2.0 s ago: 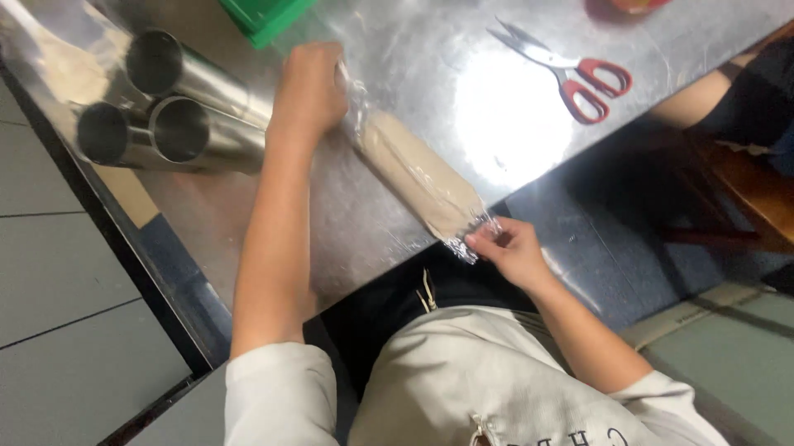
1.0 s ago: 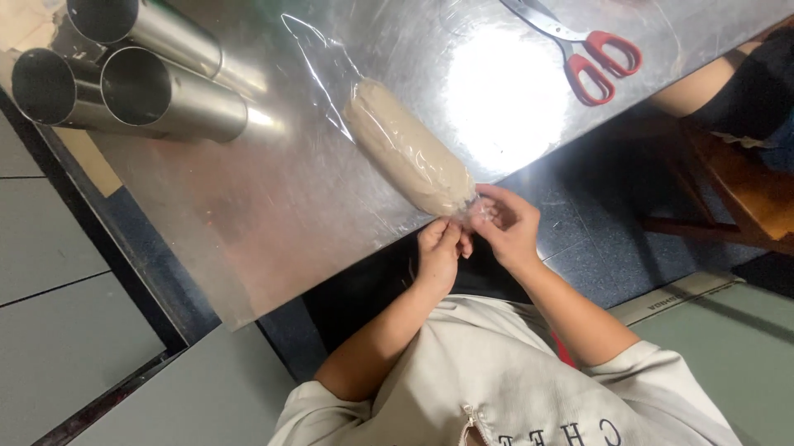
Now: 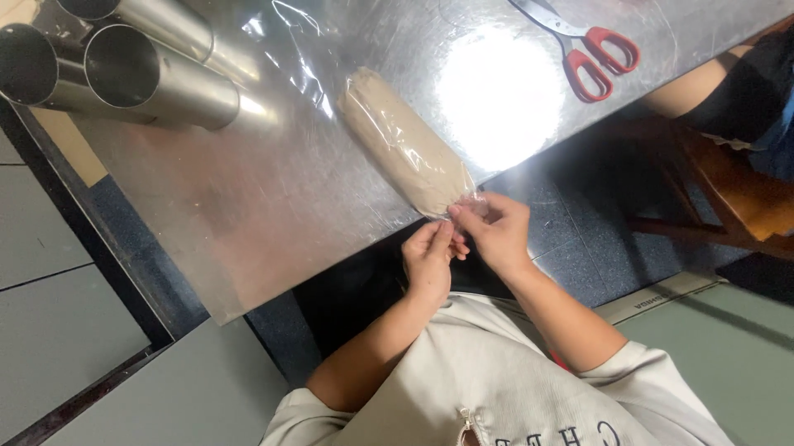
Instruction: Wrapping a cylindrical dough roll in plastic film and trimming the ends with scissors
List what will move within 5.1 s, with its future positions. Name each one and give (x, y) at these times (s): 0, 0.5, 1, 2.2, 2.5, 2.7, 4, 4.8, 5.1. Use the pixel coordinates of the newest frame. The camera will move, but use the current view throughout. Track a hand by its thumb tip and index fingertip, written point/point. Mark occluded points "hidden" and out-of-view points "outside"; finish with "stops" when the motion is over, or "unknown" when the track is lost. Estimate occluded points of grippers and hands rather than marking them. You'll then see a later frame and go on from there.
dough roll in clear plastic film: (406, 142) (410, 144) (407, 140) (407, 146) (412, 151) (414, 150) (419, 155) (421, 163) (422, 164)
left hand: (449, 225)/(455, 228) (475, 214)/(476, 218) (471, 211)/(473, 214) (462, 222)/(466, 229) (470, 209)/(478, 219) (467, 209)/(475, 224) (475, 231)/(480, 250) (456, 243)/(457, 254) (462, 246)/(460, 257)
right hand: (455, 208)/(461, 202) (467, 206)/(470, 207) (482, 220)/(475, 214) (469, 217)/(470, 218) (467, 223)/(471, 238) (466, 230)/(468, 241) (459, 222)/(473, 226) (486, 238)/(483, 224) (457, 233)/(459, 251)

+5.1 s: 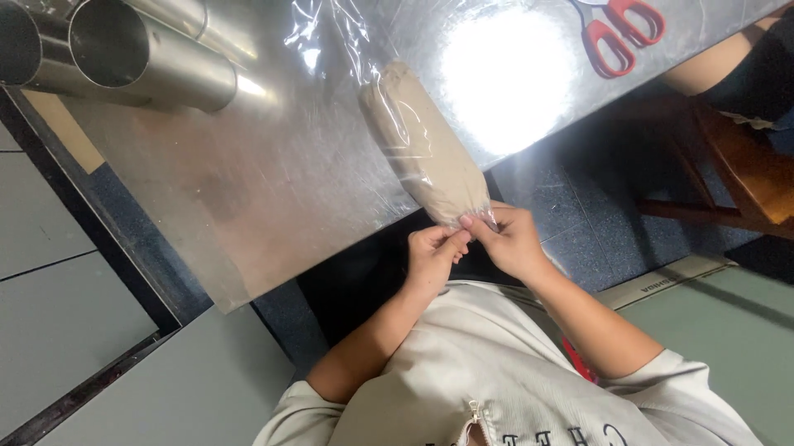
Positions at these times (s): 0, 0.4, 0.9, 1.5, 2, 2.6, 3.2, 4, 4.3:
dough roll in clear plastic film: (426, 146) (426, 145) (429, 145) (430, 145) (426, 149) (428, 150) (426, 151) (413, 110) (418, 117)
left hand: (467, 231)/(465, 242) (457, 229)/(459, 233) (465, 221)/(464, 239) (468, 226)/(467, 240) (472, 239)/(466, 255) (352, 44)/(384, 25) (326, 43)/(349, 43) outside (348, 92)/outside
right hand: (462, 218)/(465, 236) (459, 224)/(462, 236) (490, 216)/(482, 211) (452, 217)/(457, 235) (465, 218)/(468, 238) (473, 213)/(486, 201) (459, 217)/(475, 206) (464, 174)/(469, 196) (461, 186)/(467, 194)

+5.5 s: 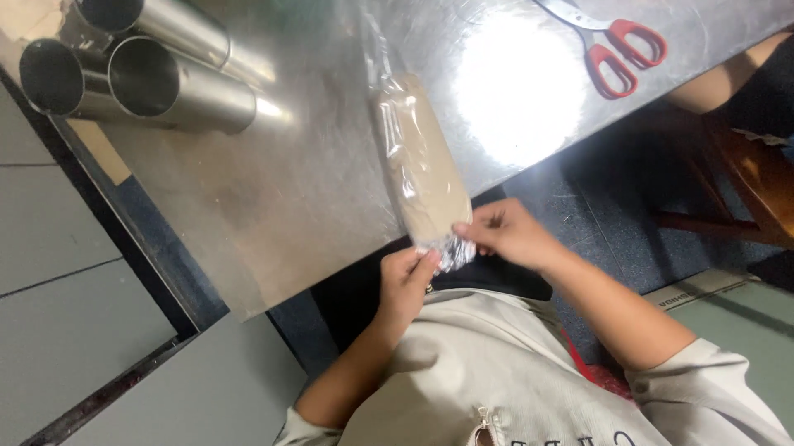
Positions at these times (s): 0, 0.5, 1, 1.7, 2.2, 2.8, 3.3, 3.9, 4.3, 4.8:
dough roll in clear plastic film: (422, 161) (417, 174) stops
left hand: (437, 250)/(437, 272) (429, 261)/(433, 290) (424, 257)/(431, 291) (426, 263)/(433, 292) (431, 265)/(436, 293) (430, 267)/(434, 293) (436, 276)/(430, 303) (443, 267)/(448, 284) stops
right hand: (457, 229)/(464, 240) (418, 261)/(423, 255) (403, 246)/(414, 245) (395, 253)/(408, 240) (403, 251)/(415, 242) (410, 258)/(420, 257) (430, 265)/(434, 254) (421, 251)/(426, 240) (425, 243)/(432, 241) (433, 250)/(436, 239)

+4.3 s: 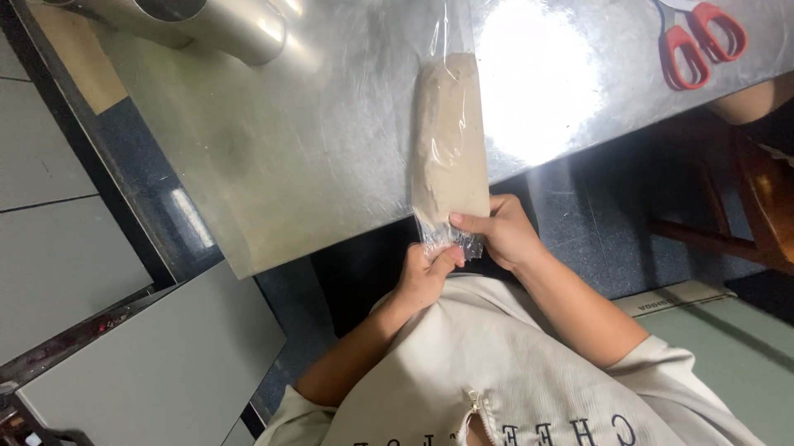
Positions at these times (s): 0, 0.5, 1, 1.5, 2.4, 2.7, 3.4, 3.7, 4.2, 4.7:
left hand: (459, 246)/(463, 264) (458, 249)/(462, 266) (455, 248)/(460, 266) (453, 248)/(457, 264) (454, 251)/(457, 262) (408, 219)/(391, 204) (416, 165)/(395, 136) (415, 165)/(404, 134) (421, 160)/(411, 144) (409, 178)/(402, 157)
right hand: (447, 219)/(454, 217) (456, 227)/(460, 216) (454, 218)/(459, 208) (447, 222)/(454, 212) (470, 224)/(476, 216) (519, 227)/(518, 212) (392, 123)/(409, 127) (401, 129)/(397, 121) (412, 109)/(422, 116) (409, 138)/(409, 127)

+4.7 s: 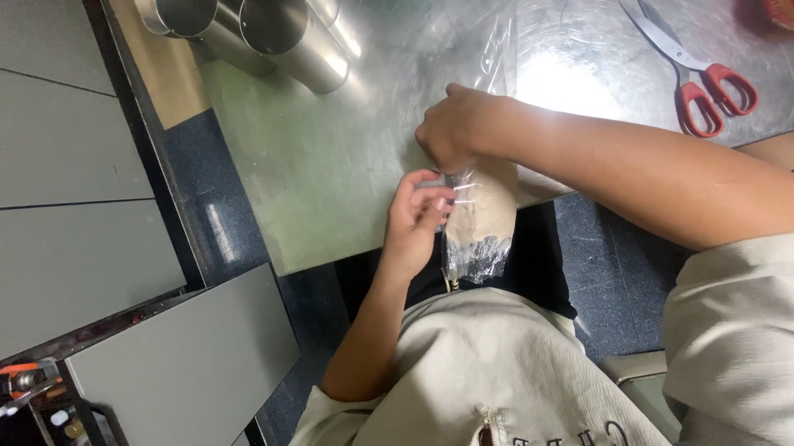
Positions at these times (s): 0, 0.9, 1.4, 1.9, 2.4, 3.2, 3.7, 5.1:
dough roll in clear plastic film: (480, 172) (484, 168) (484, 168) (483, 173) (484, 173) (482, 167) (485, 172) (448, 155)
left hand: (442, 198)/(437, 180) (470, 212)/(458, 188) (458, 210)/(468, 210) (462, 215)/(464, 217) (462, 232)/(467, 236) (460, 244)/(467, 244) (470, 250)/(478, 263) (368, 181)/(378, 181)
right hand: (445, 164)/(445, 155) (473, 201)/(474, 176) (477, 168)/(467, 159) (480, 152)/(487, 160) (460, 173)/(479, 155) (447, 172)/(462, 147) (472, 125)/(483, 126) (585, 40)/(600, 34)

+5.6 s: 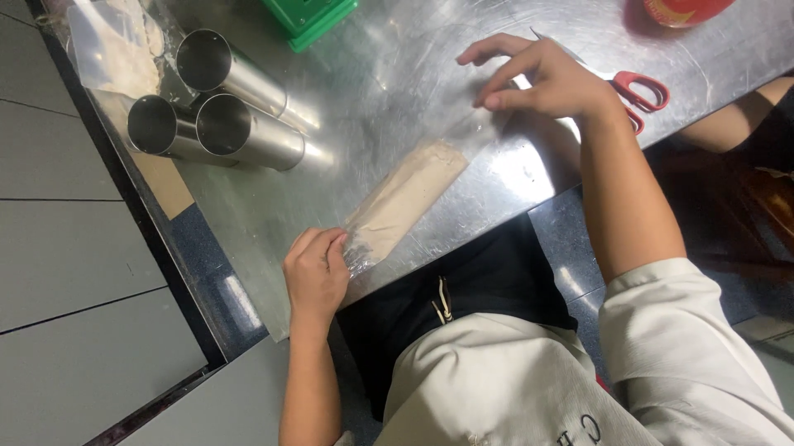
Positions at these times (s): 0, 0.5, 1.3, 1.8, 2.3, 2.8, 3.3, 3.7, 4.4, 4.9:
dough roll in clear plastic film: (407, 198) (404, 199) (413, 203) (425, 201) (428, 195) (430, 201) stops
left hand: (336, 237)/(345, 235) (336, 238)/(344, 236) (368, 261)/(377, 264) (386, 259)/(383, 242) (407, 224)/(409, 223) (418, 275)/(417, 291) (420, 271)/(425, 280) (415, 276)/(410, 281) (406, 279)/(407, 292) (398, 277)/(405, 291)
right hand: (486, 106)/(480, 101) (471, 66)/(466, 77) (466, 31)/(474, 41) unknown

